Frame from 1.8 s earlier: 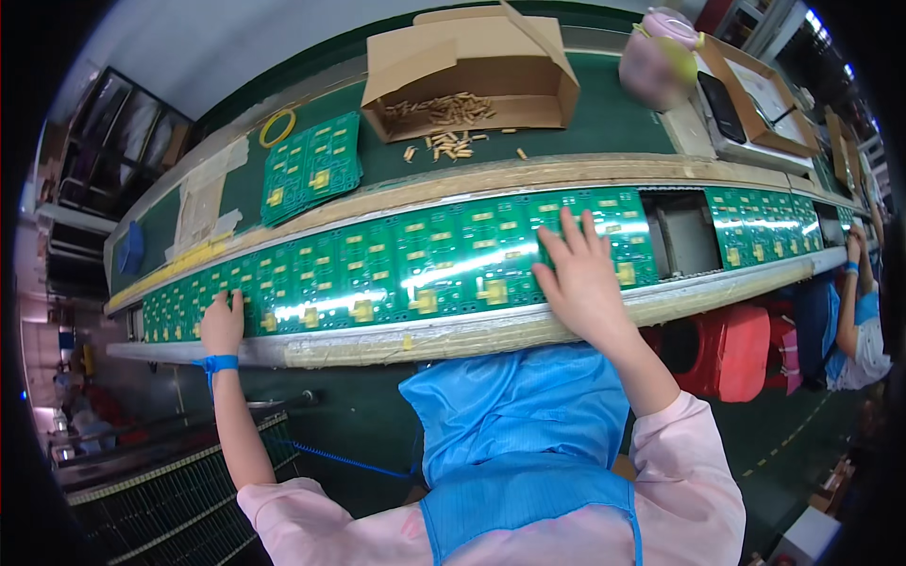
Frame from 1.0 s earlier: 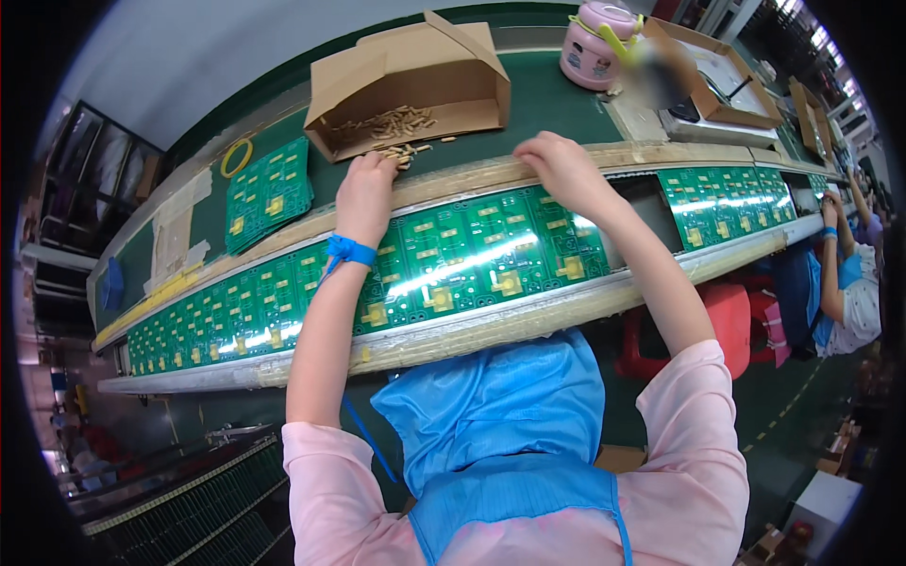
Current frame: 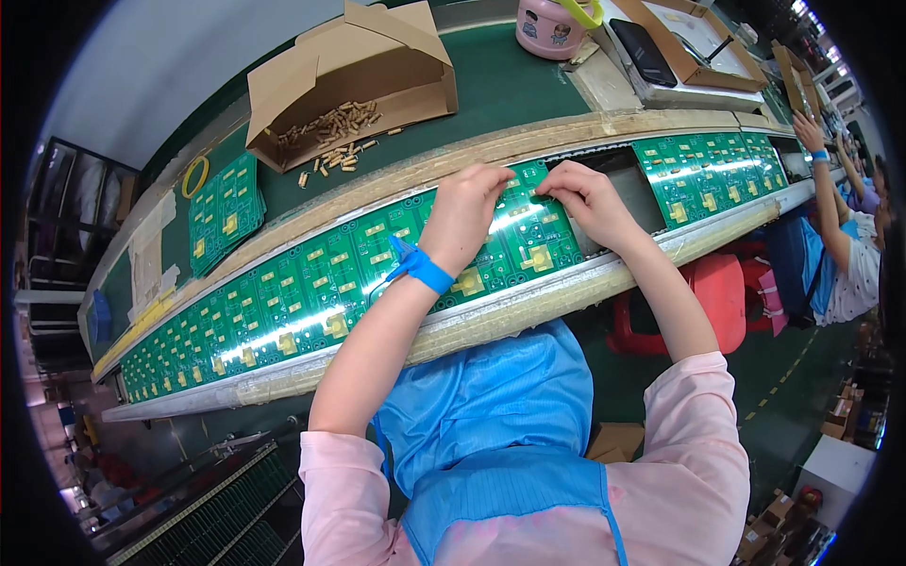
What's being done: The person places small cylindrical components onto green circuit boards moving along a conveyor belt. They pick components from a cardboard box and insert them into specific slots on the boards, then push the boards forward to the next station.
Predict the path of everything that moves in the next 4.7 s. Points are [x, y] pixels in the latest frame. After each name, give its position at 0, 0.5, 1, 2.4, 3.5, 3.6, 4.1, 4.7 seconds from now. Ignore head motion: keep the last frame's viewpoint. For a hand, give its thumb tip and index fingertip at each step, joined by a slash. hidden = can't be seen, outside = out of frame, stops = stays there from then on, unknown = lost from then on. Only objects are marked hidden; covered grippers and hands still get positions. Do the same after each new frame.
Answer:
small tan cylindrical component: hidden hidden hidden [401, 129] [487, 217] [482, 217] [476, 225] [482, 225]
left hand: [506, 185]/[511, 175] [500, 185]/[501, 171] [503, 192]/[506, 180] [322, 176]/[321, 163] [335, 171]/[332, 166] [387, 188]/[390, 176] [436, 215]/[438, 204] [436, 215]/[436, 207]
right hand: [552, 193]/[543, 190] [551, 203]/[545, 197] [549, 207]/[539, 185] [425, 143]/[414, 136] [497, 217]/[494, 215] [494, 219]/[491, 214] [487, 228]/[485, 223] [479, 208]/[483, 212]

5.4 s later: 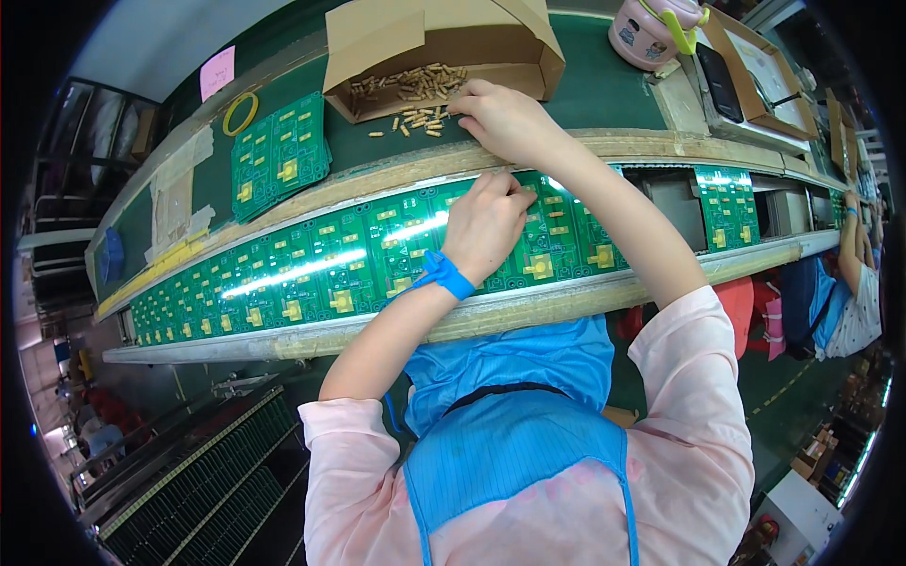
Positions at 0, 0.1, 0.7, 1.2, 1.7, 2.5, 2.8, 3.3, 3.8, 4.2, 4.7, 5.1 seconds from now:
small tan cylindrical component: hidden hidden [476, 127] [484, 133] [487, 209] [489, 215] [488, 215] [485, 223] [491, 223] [491, 223] hidden hidden
left hand: [524, 207]/[530, 200] [523, 207]/[530, 201] [520, 203]/[525, 197] [498, 184]/[500, 166] [393, 133]/[391, 125] [389, 134]/[392, 127] [389, 133]/[390, 122] [436, 193]/[437, 185] [445, 212]/[446, 203] [441, 215]/[444, 207] stops
right hand: [467, 123]/[460, 113] [465, 123]/[456, 114] [489, 127]/[482, 124] [491, 130]/[484, 125] [500, 211]/[492, 204] [502, 218]/[496, 213] [500, 220]/[496, 214] [496, 226]/[496, 220] [457, 134]/[455, 109] [427, 132]/[427, 110] [425, 138]/[429, 117] [427, 138]/[425, 121]

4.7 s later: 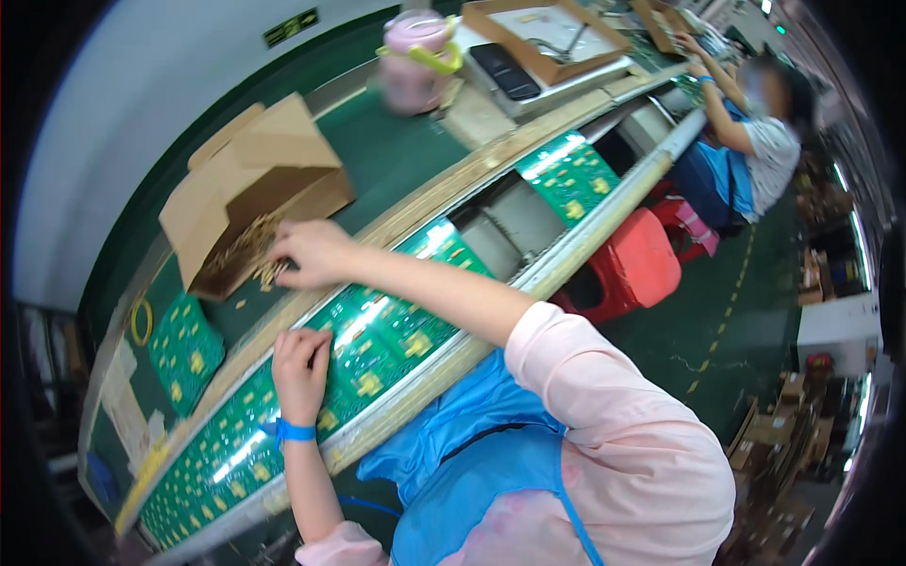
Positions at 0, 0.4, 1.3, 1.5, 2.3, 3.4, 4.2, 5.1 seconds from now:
green circuit board panel: [436, 283] [436, 283] [474, 257] [484, 245] stops
green circuit board panel: [348, 357] [348, 357] [381, 329] stops
left hand: [324, 344]/[324, 337] [326, 343]/[327, 335] [345, 361]/[308, 305] [309, 314]/[281, 280] [277, 303]/[273, 290] [338, 325]/[338, 311] [341, 327]/[340, 316] [349, 326]/[350, 315]
right hand: [282, 282]/[278, 262] [284, 281]/[277, 266] [306, 246]/[304, 245] [350, 277]/[349, 278] [384, 309]/[383, 305] [383, 313]/[381, 309] [382, 321]/[377, 319] [379, 321]/[374, 318]

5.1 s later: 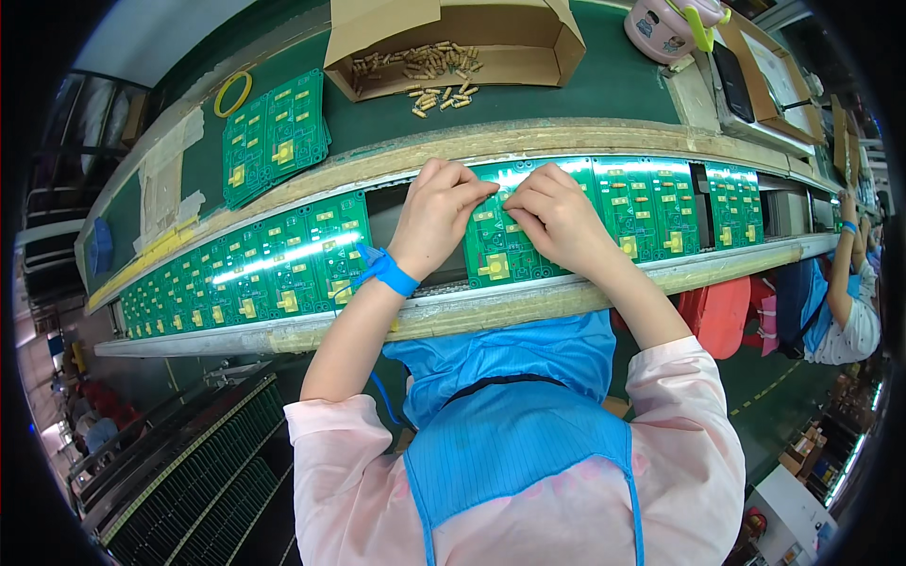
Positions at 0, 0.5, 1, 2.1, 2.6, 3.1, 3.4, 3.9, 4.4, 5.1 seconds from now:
green circuit board panel: [648, 209] [648, 209] [648, 209] [648, 209] [671, 208] [753, 206] [802, 211] stops
green circuit board panel: [531, 221] [531, 221] [531, 221] [538, 210] [562, 206] [697, 202] [758, 205] stops
green circuit board panel: [320, 255] [320, 255] [320, 255] [320, 255] [320, 255] [320, 255] [320, 255] [309, 249] [560, 213] [544, 216]
green circuit board panel: [235, 276] [235, 276] [235, 276] [235, 276] [235, 276] [235, 276] [235, 276] [235, 276] [235, 276] [354, 248]
green circuit board panel: [735, 205] [735, 205] [735, 205] [735, 205] [735, 205] [799, 216] hidden hidden hidden hidden
left hand: [481, 200]/[490, 190] [475, 196]/[482, 187] [473, 198]/[481, 190] [457, 209]/[469, 177] [438, 208]/[448, 148] [434, 203]/[449, 152] [439, 203]/[457, 159] [359, 243]/[308, 224] [428, 272]/[399, 223] [394, 259]/[351, 238]
right hand: [517, 213]/[515, 207] [514, 213]/[515, 207] [514, 214]/[514, 208] [490, 245]/[493, 210] [481, 258]/[488, 215] [642, 236]/[651, 194] [723, 227]/[760, 212] [578, 255]/[585, 256] [599, 245]/[624, 206] [582, 249]/[618, 209]

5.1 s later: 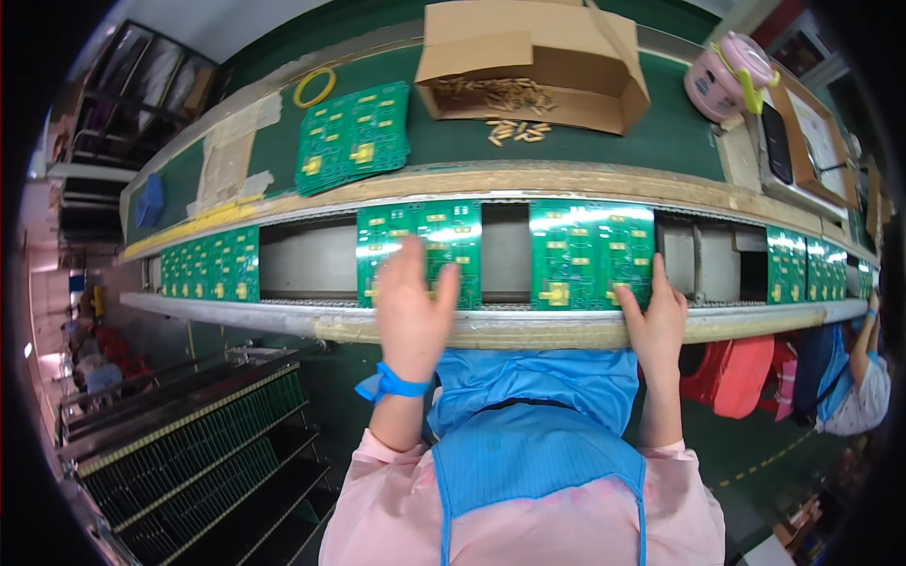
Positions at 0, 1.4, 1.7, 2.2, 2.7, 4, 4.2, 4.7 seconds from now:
green circuit board panel: [592, 255] [558, 256] stops
small tan cylindrical component: hidden [600, 206] [604, 236] [595, 239] [599, 246] stops
left hand: [451, 272]/[413, 246] [484, 153]/[482, 148] [532, 159]/[534, 153] [567, 227]/[569, 226] [567, 229]/[573, 222] [561, 233]/[575, 223] [571, 236]/[585, 228] [570, 234]/[579, 230]
right hand: [622, 290]/[659, 256] [608, 209]/[600, 205] [612, 238]/[605, 238] [603, 250]/[599, 243] [604, 249]/[604, 245] [539, 136]/[528, 118] [540, 136]/[531, 118] [561, 136]/[548, 118]

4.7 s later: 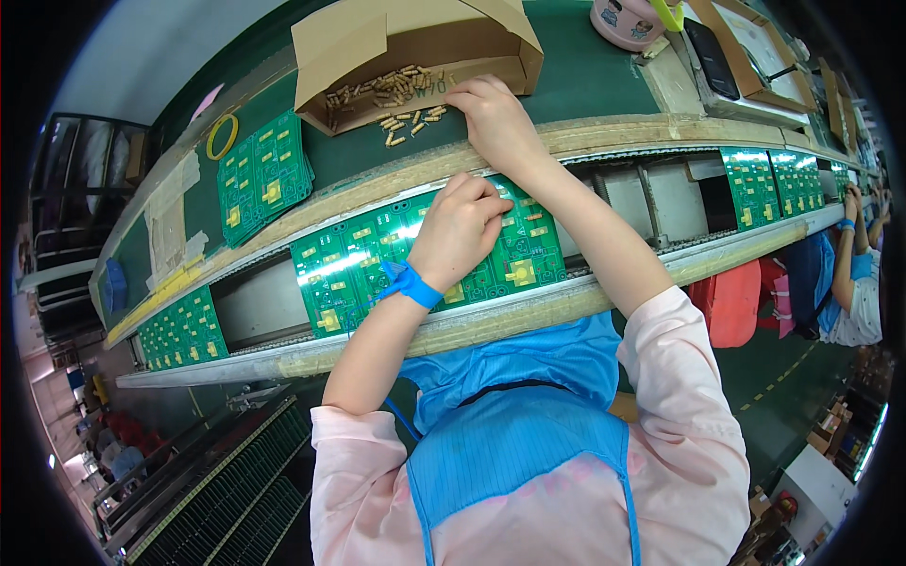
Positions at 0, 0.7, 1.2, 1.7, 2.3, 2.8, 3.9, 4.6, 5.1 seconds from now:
small tan cylindrical component: hidden [451, 182] [457, 221] [461, 220] [456, 232] stops
left hand: [498, 211]/[506, 204] [400, 155]/[400, 145] [410, 210]/[413, 196] [423, 216]/[424, 205] [425, 219]/[430, 207] [426, 221]/[430, 209] [436, 226]/[438, 219] [547, 550]/outside outside
right hand: [468, 111]/[450, 96] [484, 187]/[466, 186] [477, 219]/[473, 213] [482, 221]/[478, 213] [477, 230]/[473, 226] [477, 205]/[465, 200] unknown

